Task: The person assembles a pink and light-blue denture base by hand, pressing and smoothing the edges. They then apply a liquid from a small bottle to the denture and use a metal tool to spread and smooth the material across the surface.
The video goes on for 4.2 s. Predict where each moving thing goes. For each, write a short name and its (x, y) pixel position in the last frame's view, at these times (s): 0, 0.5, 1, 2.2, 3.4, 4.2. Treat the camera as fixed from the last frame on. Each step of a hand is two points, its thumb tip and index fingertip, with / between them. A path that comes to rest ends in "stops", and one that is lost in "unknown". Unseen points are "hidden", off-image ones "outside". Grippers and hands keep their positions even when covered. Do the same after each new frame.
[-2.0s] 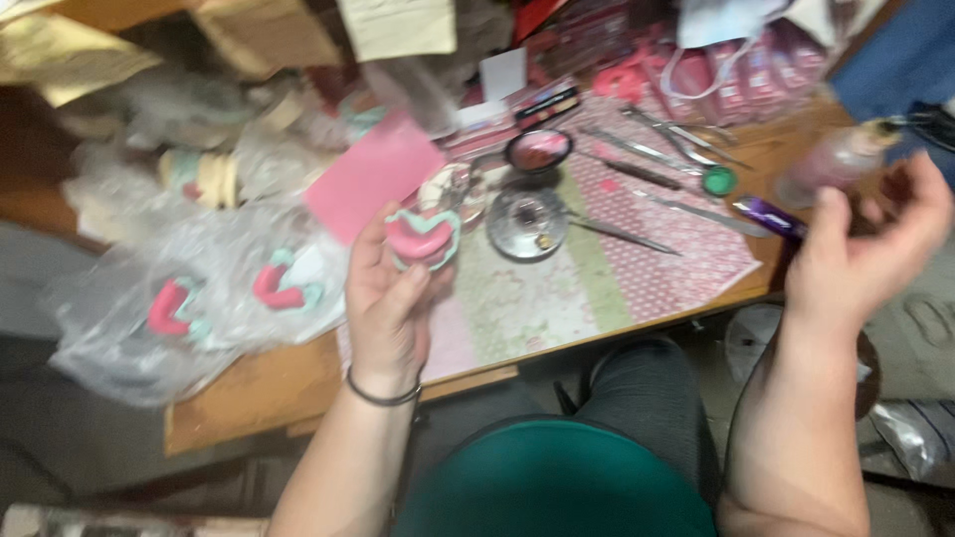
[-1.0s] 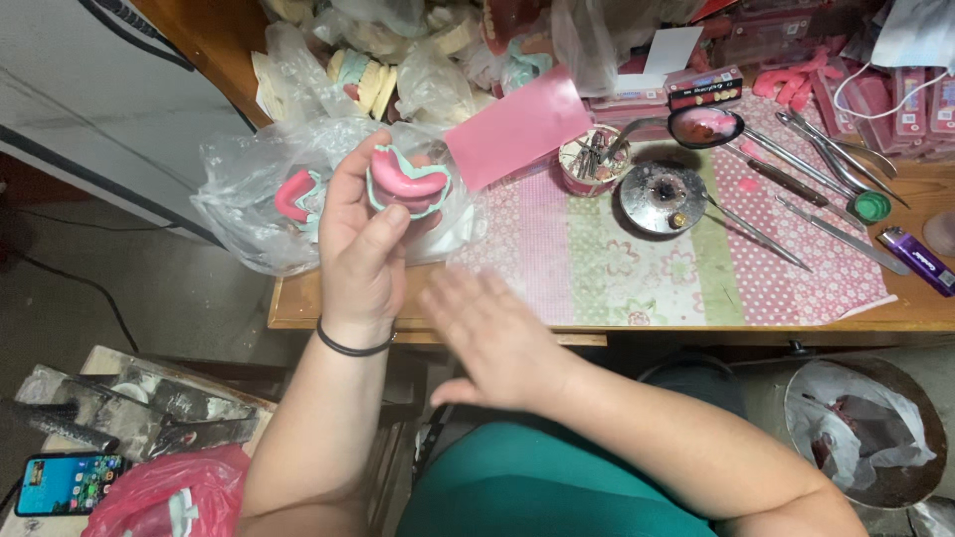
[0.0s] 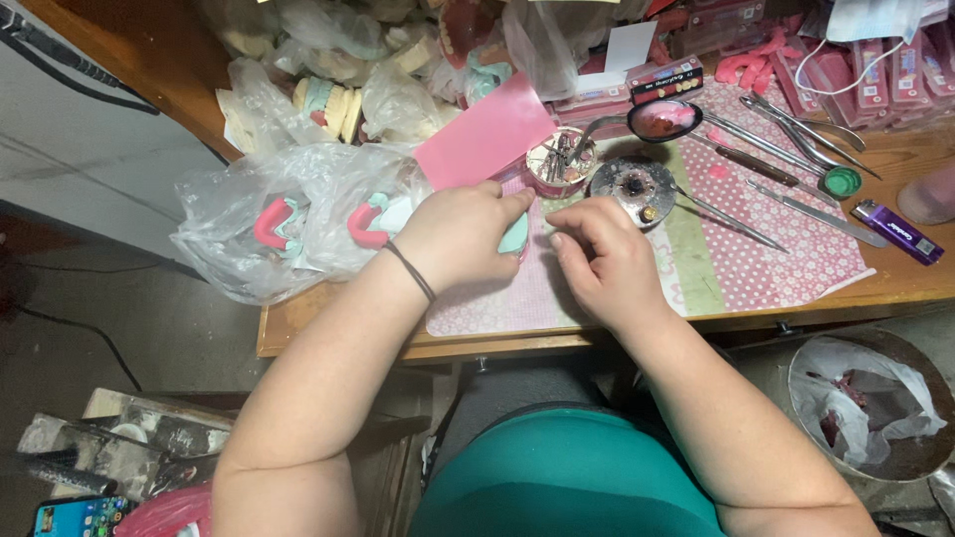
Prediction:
light-blue dental cast with pink wax rim: (513, 233) (508, 235) (505, 237) (510, 238) (537, 225) (540, 224)
left hand: (512, 258)/(527, 198) (484, 254)/(505, 230) (490, 267)/(514, 225) (521, 279)/(515, 226) (505, 208)/(528, 190) (516, 230)/(523, 188)
right hand: (555, 233)/(548, 217) (551, 239)/(529, 227) (545, 247)/(514, 236) (567, 241)/(528, 217) (536, 253)/(555, 232) (545, 249)/(544, 227)

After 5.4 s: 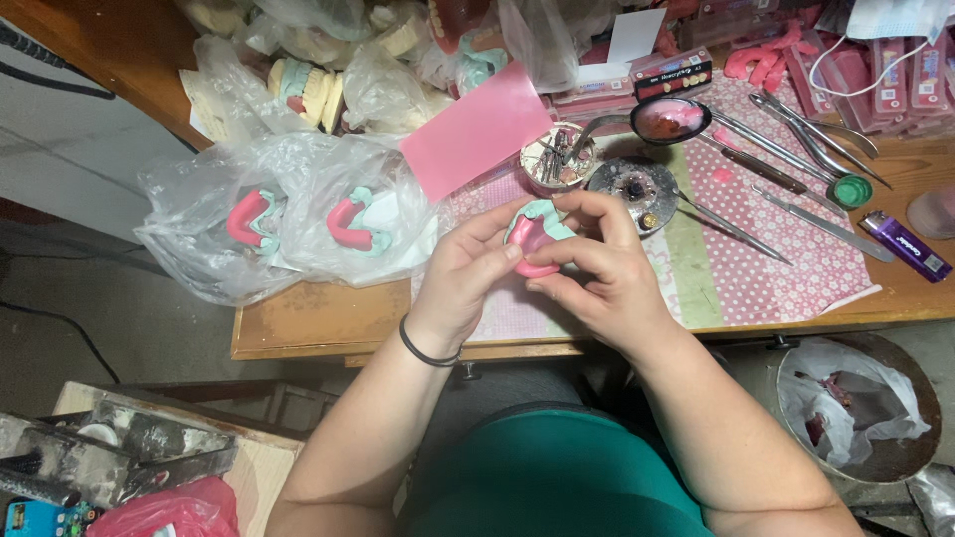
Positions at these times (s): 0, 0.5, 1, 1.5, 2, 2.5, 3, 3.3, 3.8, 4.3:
light-blue dental cast with pink wax rim: (537, 237) (540, 234) (543, 235) (542, 234) (544, 236) (544, 235) (543, 239) (541, 243) (546, 243) (482, 223)
left hand: (522, 247)/(528, 195) (523, 247)/(531, 194) (530, 255)/(527, 206) (534, 256)/(534, 209) (527, 253)/(528, 206) (527, 253)/(528, 206) (528, 253)/(529, 207) (522, 253)/(524, 204) (534, 275)/(532, 197) (485, 264)/(469, 197)
right hand: (523, 278)/(532, 256) (523, 276)/(534, 249) (528, 264)/(542, 259) (531, 260)/(543, 264) (522, 267)/(542, 259) (523, 268)/(542, 260) (522, 276)/(539, 264) (522, 285)/(541, 239) (531, 275)/(564, 208) (583, 256)/(569, 200)

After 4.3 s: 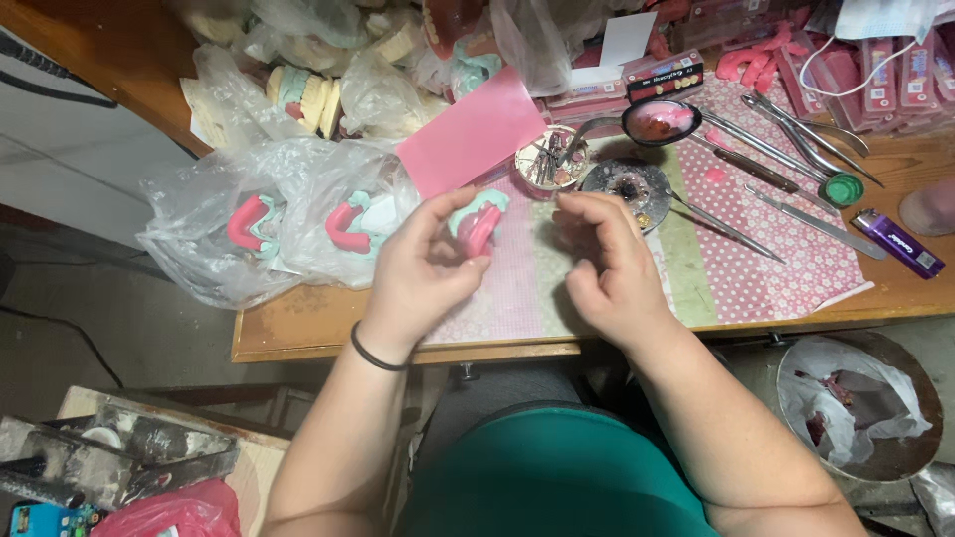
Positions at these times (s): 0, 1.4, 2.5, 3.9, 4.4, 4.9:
light-blue dental cast with pink wax rim: (479, 222) (486, 240) stops
left hand: (481, 263)/(466, 197) (463, 268)/(494, 265) (466, 270)/(492, 268) (471, 274)/(502, 261) (450, 288)/(471, 222) (422, 273)/(419, 193)
right hand: (578, 254)/(564, 199) (543, 273)/(509, 267) (552, 263)/(508, 261) (548, 258)/(512, 255) (552, 263)/(506, 256) (559, 259)/(513, 225)

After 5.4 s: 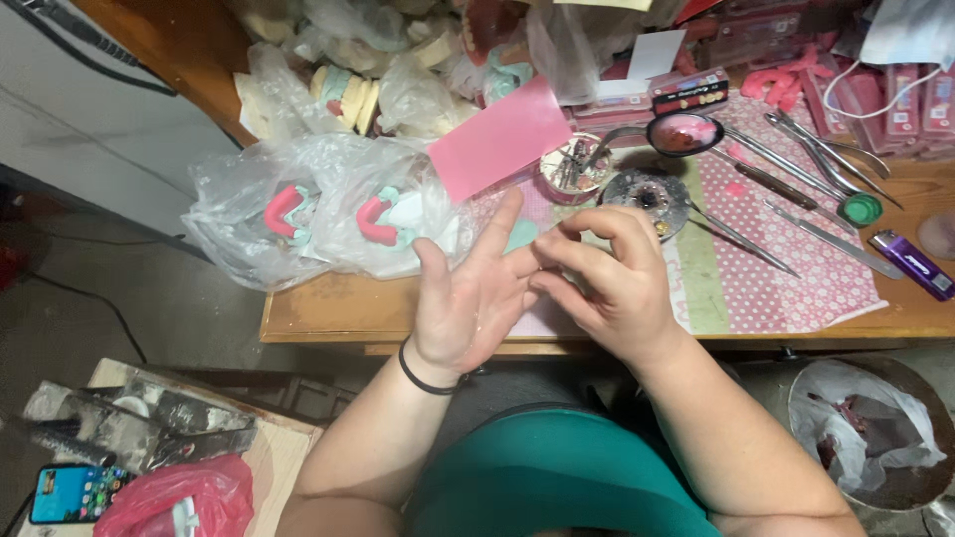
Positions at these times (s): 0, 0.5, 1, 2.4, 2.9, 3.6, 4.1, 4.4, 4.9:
light-blue dental cast with pink wax rim: (521, 236) (521, 236) (521, 236) (520, 244) (521, 242) (503, 224) (542, 239) stops
left hand: (405, 246)/(522, 190) (450, 242)/(550, 198) (469, 248)/(535, 190) (548, 274)/(518, 215) (536, 266)/(511, 217) (467, 197)/(507, 183) (553, 287)/(554, 183) (565, 286)/(554, 189) (570, 297)/(548, 201)
right hand: (534, 275)/(540, 241) (567, 264)/(567, 262) (733, 122)/(735, 142) (642, 250)/(635, 238) (612, 260)/(603, 255) (571, 273)/(565, 260) (568, 261)/(586, 232) (577, 259)/(587, 233) (571, 264)/(579, 227)

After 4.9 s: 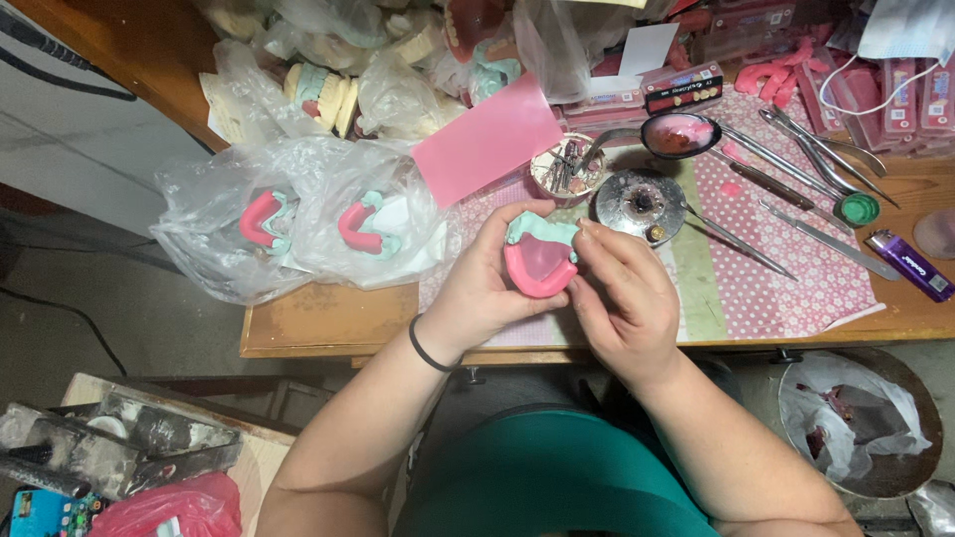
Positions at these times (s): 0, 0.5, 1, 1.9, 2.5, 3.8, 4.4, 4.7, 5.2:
light-blue dental cast with pink wax rim: (540, 255) (543, 256) (542, 252) (518, 224) (605, 173) (569, 194) (569, 179) (567, 165) (580, 183)
slim metal wax spatula: (742, 243) (742, 243) (742, 243) (731, 232) (764, 235) (692, 247) (702, 236) (754, 208) (748, 203)
left hand: (568, 307)/(543, 207) (568, 307)/(542, 203) (554, 297)/(530, 193) (547, 272)/(517, 182) (615, 222)/(600, 122) (611, 235)/(557, 187) (586, 231)/(540, 148) (584, 219)/(559, 127) (585, 230)/(571, 130)
right hand: (569, 275)/(577, 236) (583, 273)/(584, 241) (588, 273)/(586, 242) (724, 224)/(722, 217) (772, 231)/(745, 228) (624, 251)/(698, 228) (671, 228)/(708, 216) (722, 196)/(719, 179) (739, 195)/(736, 182)

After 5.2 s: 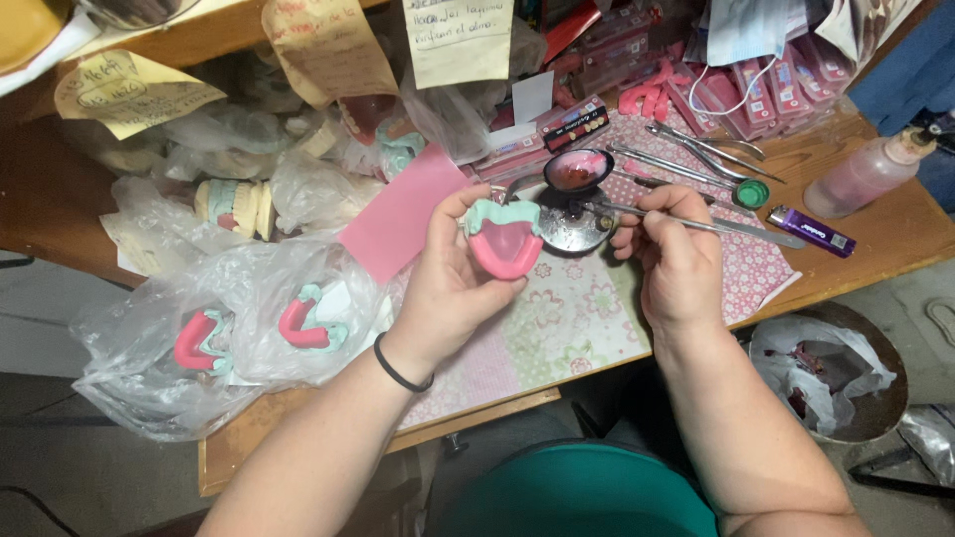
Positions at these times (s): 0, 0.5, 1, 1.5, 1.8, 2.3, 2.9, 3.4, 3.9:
light-blue dental cast with pink wax rim: (503, 239) (513, 243) (511, 239) (513, 243) (511, 243) (517, 246) (525, 259) (523, 257) (521, 252)
slim metal wax spatula: (660, 216) (657, 213) (663, 214) (658, 215) (666, 215) (666, 191) (617, 259) (647, 209) (664, 185)
left hand: (519, 281)/(481, 192) (511, 280)/(490, 197) (510, 277)/(499, 199) (505, 276)/(501, 200) (500, 274)/(502, 199) (501, 276)/(508, 204) (502, 285)/(528, 210) stops
right hand: (649, 213)/(643, 202) (647, 211)/(640, 202) (660, 206)/(644, 202) (663, 205)/(645, 201) (678, 204)/(657, 204) (675, 183)/(658, 181) (621, 255)/(607, 252) (671, 208)/(651, 206) (676, 175)/(665, 177)

